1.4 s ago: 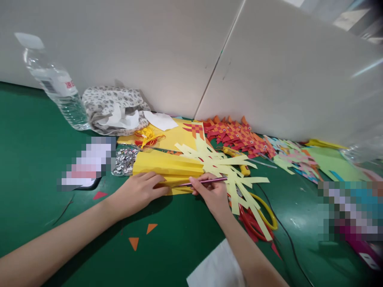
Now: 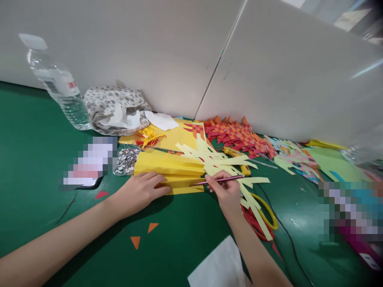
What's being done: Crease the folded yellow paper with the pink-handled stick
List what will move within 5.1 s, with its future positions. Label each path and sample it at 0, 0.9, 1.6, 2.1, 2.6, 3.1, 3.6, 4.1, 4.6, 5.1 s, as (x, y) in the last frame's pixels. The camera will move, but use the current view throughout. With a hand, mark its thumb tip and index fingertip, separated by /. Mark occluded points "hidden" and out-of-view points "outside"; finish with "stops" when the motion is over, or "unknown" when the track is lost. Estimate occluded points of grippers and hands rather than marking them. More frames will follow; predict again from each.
pleated yellow paper: (171, 171) (170, 174) (169, 174) (163, 176) (193, 151) (211, 143) (178, 183) (179, 178) stops
pink-handled craft knife: (219, 180) (215, 183) (204, 185) (202, 192) (233, 180) (242, 184) (221, 179) (217, 174) (199, 224) (218, 180)
narrow yellow paper strip: hidden hidden hidden (183, 208) (182, 199) (150, 143) (163, 149) (165, 145) stops
left hand: (162, 190)/(169, 190) (182, 221)/(189, 203) (169, 202)/(178, 198) (176, 213)/(179, 210) (169, 200)/(181, 196) (149, 148)/(153, 143) (153, 153)/(159, 157) (163, 185)/(165, 180) (154, 193)/(156, 191) (153, 192)/(155, 191)
right hand: (206, 175)/(211, 184) (202, 178)/(207, 187) (190, 190)/(194, 189) (187, 191)/(193, 197) (216, 174)/(221, 179) (223, 178)/(230, 180) (213, 180)/(210, 177) (211, 177)/(208, 172) (192, 228)/(182, 230) (208, 184)/(204, 179)

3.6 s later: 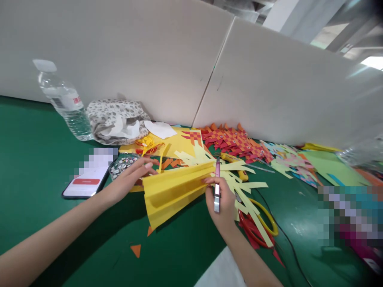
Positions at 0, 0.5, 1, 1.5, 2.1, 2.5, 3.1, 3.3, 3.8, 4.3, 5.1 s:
pink-handled craft knife: (217, 185) (214, 180) (198, 231) (214, 186) (195, 192) (186, 196) (190, 191) (199, 189) (211, 187) (215, 183) (236, 178)
left hand: (152, 161)/(157, 165) (161, 192)/(164, 187) (153, 200)/(156, 199) (152, 200)/(154, 199) (152, 201)/(155, 197) stops
right hand: (210, 186)/(207, 184) (208, 183)/(205, 179) (191, 236)/(181, 237) (206, 190)/(201, 186) (189, 183)/(183, 189) (169, 192)/(179, 199) (177, 188)/(187, 193) (185, 186)/(195, 192) (198, 183)/(208, 189) (199, 184)/(210, 185) (221, 176)/(231, 181)

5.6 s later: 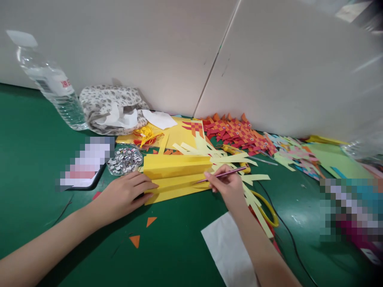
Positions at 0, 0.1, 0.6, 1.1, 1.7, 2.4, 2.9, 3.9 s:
pink-handled craft knife: (221, 175) (213, 178) (218, 176) (224, 174) (238, 172) (221, 173) (191, 184) (232, 172)
right hand: (204, 174)/(216, 178) (197, 176)/(209, 180) (204, 173)/(215, 178) (210, 171)/(221, 177) (223, 169)/(235, 174) (208, 170)/(212, 177) (183, 182)/(187, 186) (224, 169)/(228, 174)

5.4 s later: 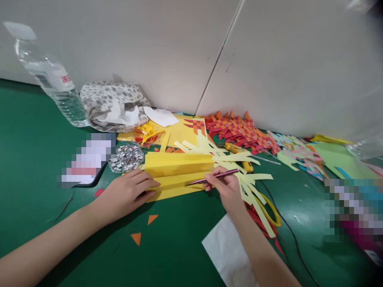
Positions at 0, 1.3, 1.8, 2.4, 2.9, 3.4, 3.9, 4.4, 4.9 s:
pink-handled craft knife: (214, 177) (218, 177) (191, 184) (209, 179) (208, 178) (220, 175) (213, 176) (213, 176) (217, 176)
left hand: (154, 190)/(158, 187) (152, 193)/(159, 186) (151, 192)/(157, 190) (150, 193)/(154, 192) (154, 206)/(158, 202) stops
right hand: (204, 173)/(208, 180) (210, 173)/(213, 180) (182, 181)/(186, 186) (199, 175)/(205, 181) (201, 175)/(207, 179) (211, 171)/(213, 177) stops

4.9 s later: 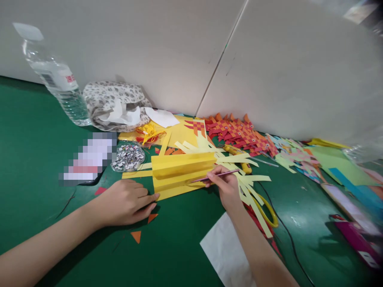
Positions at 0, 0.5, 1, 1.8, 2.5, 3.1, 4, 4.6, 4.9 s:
pink-handled craft knife: (215, 176) (211, 175) (212, 175) (217, 175) (216, 176) (195, 180) (210, 177) (191, 182) (190, 181)
right hand: (208, 173)/(210, 177) (204, 172)/(209, 177) (206, 172)/(210, 176) (211, 170)/(215, 177) (209, 170)/(213, 177) (188, 176)/(193, 181) (203, 172)/(208, 178) (182, 180)/(187, 184) (181, 180)/(187, 183)

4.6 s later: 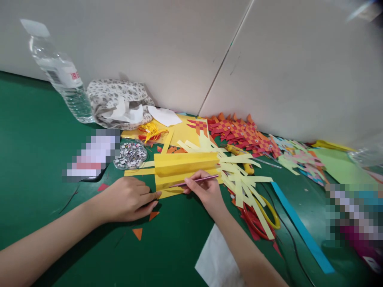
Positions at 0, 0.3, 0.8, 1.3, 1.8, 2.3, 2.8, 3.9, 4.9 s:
pink-handled craft knife: (194, 181) (193, 180) (213, 177) (190, 182) (202, 178) (189, 182) (197, 179) (189, 181) (187, 182)
right hand: (185, 179)/(189, 183) (184, 179)/(189, 182) (203, 172)/(209, 179) (181, 179)/(186, 184) (193, 175)/(198, 180) (180, 180)/(184, 186) (189, 175)/(194, 181) (179, 179)/(187, 182) (177, 181)/(182, 186)

